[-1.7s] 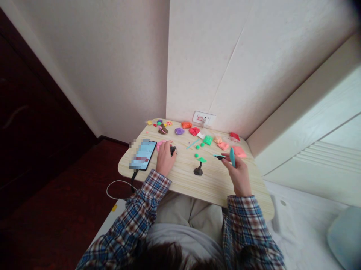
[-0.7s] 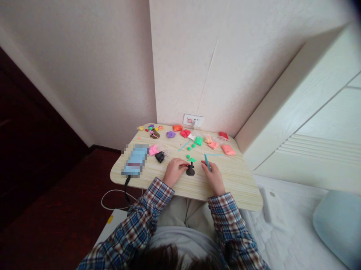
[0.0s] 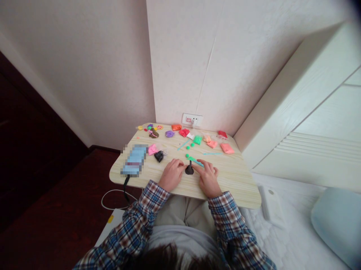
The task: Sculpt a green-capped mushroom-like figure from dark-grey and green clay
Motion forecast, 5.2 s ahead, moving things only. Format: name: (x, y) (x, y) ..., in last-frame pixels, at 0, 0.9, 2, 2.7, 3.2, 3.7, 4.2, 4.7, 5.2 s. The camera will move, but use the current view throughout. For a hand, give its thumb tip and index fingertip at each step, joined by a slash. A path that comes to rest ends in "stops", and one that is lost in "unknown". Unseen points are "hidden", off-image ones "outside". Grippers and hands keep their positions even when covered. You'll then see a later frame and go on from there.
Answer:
left hand: (181, 171)/(190, 167) (180, 174)/(190, 167) (185, 179)/(187, 167) (190, 174)/(191, 166) (187, 177)/(189, 167) (185, 181)/(187, 169) (186, 180)/(188, 168) (184, 178)/(185, 166) (190, 185)/(188, 169)
right hand: (204, 177)/(191, 165) (205, 178)/(192, 165) (207, 184)/(194, 168) (208, 187)/(192, 171) (205, 190)/(193, 172) stops

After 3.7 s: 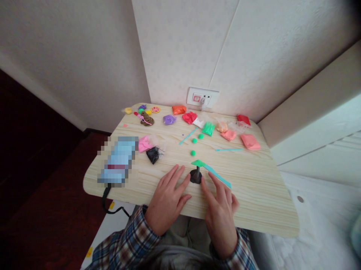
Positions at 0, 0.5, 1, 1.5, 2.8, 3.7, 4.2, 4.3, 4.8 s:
left hand: (188, 194)/(191, 176) (190, 192)/(193, 174) (187, 188)/(188, 171) (195, 200)/(192, 175) (191, 189)/(194, 171) (189, 185)/(197, 174) (194, 197)/(196, 171) (194, 195)/(196, 170) (191, 194)/(189, 167)
right hand: (215, 205)/(201, 179) (215, 205)/(200, 179) (214, 205)/(201, 178) (213, 205)/(200, 179) (199, 180)/(199, 173) (198, 179)/(198, 172) (201, 199)/(209, 174) (202, 197)/(208, 172) (209, 197)/(217, 172)

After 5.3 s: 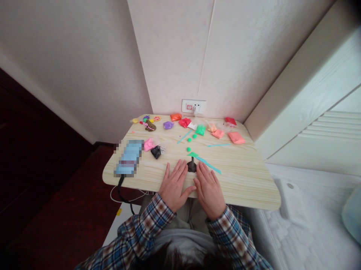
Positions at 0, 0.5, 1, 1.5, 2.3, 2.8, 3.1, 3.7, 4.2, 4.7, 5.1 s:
green-capped clay mushroom figure: (192, 163) (192, 163) (192, 163) (192, 163) (199, 155) (207, 151) (199, 143) (202, 145) (198, 148) (195, 154) (193, 166)
left hand: (195, 186)/(189, 165) (195, 184)/(189, 166) (196, 184)/(190, 166) (191, 182)/(190, 160) (182, 168)/(186, 156) (200, 156)/(199, 153) (191, 154)/(193, 153) (195, 160)/(199, 153) (190, 163)/(194, 157) (191, 163)/(191, 164) (189, 178)/(191, 171)
right hand: (195, 179)/(193, 165) (195, 180)/(194, 166) (196, 180)/(193, 167) (197, 175)/(192, 162) (195, 160)/(193, 157) (210, 151)/(192, 149) (210, 157)/(206, 154) (207, 160)/(203, 159) (205, 161)/(201, 158) (206, 166)/(206, 156) (198, 169)/(197, 162)

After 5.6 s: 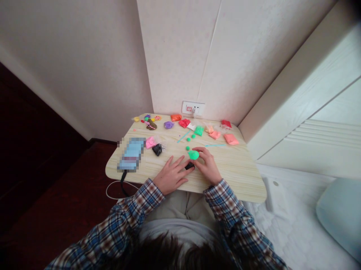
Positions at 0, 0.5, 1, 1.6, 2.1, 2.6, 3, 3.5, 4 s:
green-capped clay mushroom figure: (192, 160) (191, 162) (192, 162) (190, 163) (189, 165) stops
left hand: (188, 180)/(195, 169) (187, 181)/(195, 168) (186, 182)/(196, 168) (194, 165)/(193, 162) (195, 162)/(194, 162) (194, 161)/(195, 159) (194, 161)/(195, 158) (195, 160)/(194, 157) (185, 162)/(188, 160)
right hand: (191, 159)/(189, 156) (197, 162)/(194, 157) (199, 173)/(192, 162) (195, 158)/(191, 153) (202, 162)/(201, 151) (196, 158)/(192, 153) (197, 158)/(194, 151) (207, 161)/(204, 157) (194, 162)/(194, 162)

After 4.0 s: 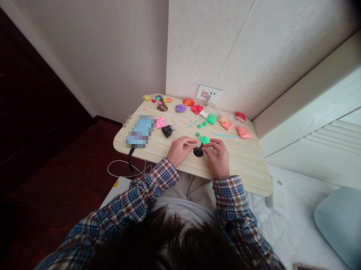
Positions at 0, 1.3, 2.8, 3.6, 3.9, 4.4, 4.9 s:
plastic bag of black clay: (168, 130) (170, 134) (188, 132) (192, 138) (181, 131) (180, 132) (191, 137)
teal plastic sculpting knife: hidden (217, 148) (224, 131) (215, 130) (222, 129) (207, 140) (201, 139)
green-capped clay mushroom figure: (201, 146) (215, 142) stops
left hand: (195, 146)/(198, 143) (175, 136)/(176, 131) (193, 132)/(193, 134) (201, 142)/(199, 139) (193, 135)/(189, 132) (188, 140)/(183, 130) (194, 140)/(190, 134)
right hand: (204, 147)/(203, 147) (227, 150)/(224, 147) (223, 134)/(217, 137) (213, 131)/(216, 140) (225, 131)/(211, 135) (216, 140)/(214, 150) (213, 141)/(213, 153)

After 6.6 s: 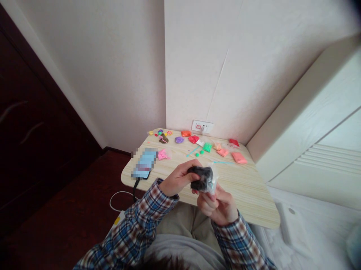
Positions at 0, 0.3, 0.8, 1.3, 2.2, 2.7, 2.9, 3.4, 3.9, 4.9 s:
plastic bag of black clay: (201, 178) (190, 171) (195, 177) (190, 177) (178, 170) (172, 165) (174, 162) (176, 160) (169, 163) (171, 165)
teal plastic sculpting knife: (210, 183) (219, 170) (222, 167) (218, 169) (246, 163) (283, 164) (246, 158) (209, 158) (246, 166) (213, 193)
stretched strip of black clay: hidden hidden hidden hidden (224, 164) (245, 161) (218, 160) (196, 163) (226, 165) (202, 185)
left hand: (201, 177)/(199, 178) (186, 168)/(188, 170) (195, 175)/(192, 176) (196, 177)/(193, 179) (182, 169)/(179, 172) (180, 173)/(174, 162) (182, 170)/(178, 160) (185, 167)/(180, 158) (173, 169)/(170, 160) (195, 182)/(197, 178)
right hand: (211, 189)/(210, 199) (219, 174)/(218, 187) (208, 174)/(207, 175) (198, 175)/(196, 172) (227, 165)/(229, 167) (257, 157)/(251, 158) (222, 157)/(220, 160) (192, 164)/(195, 165) (225, 167)/(226, 161) (206, 189)/(202, 186)

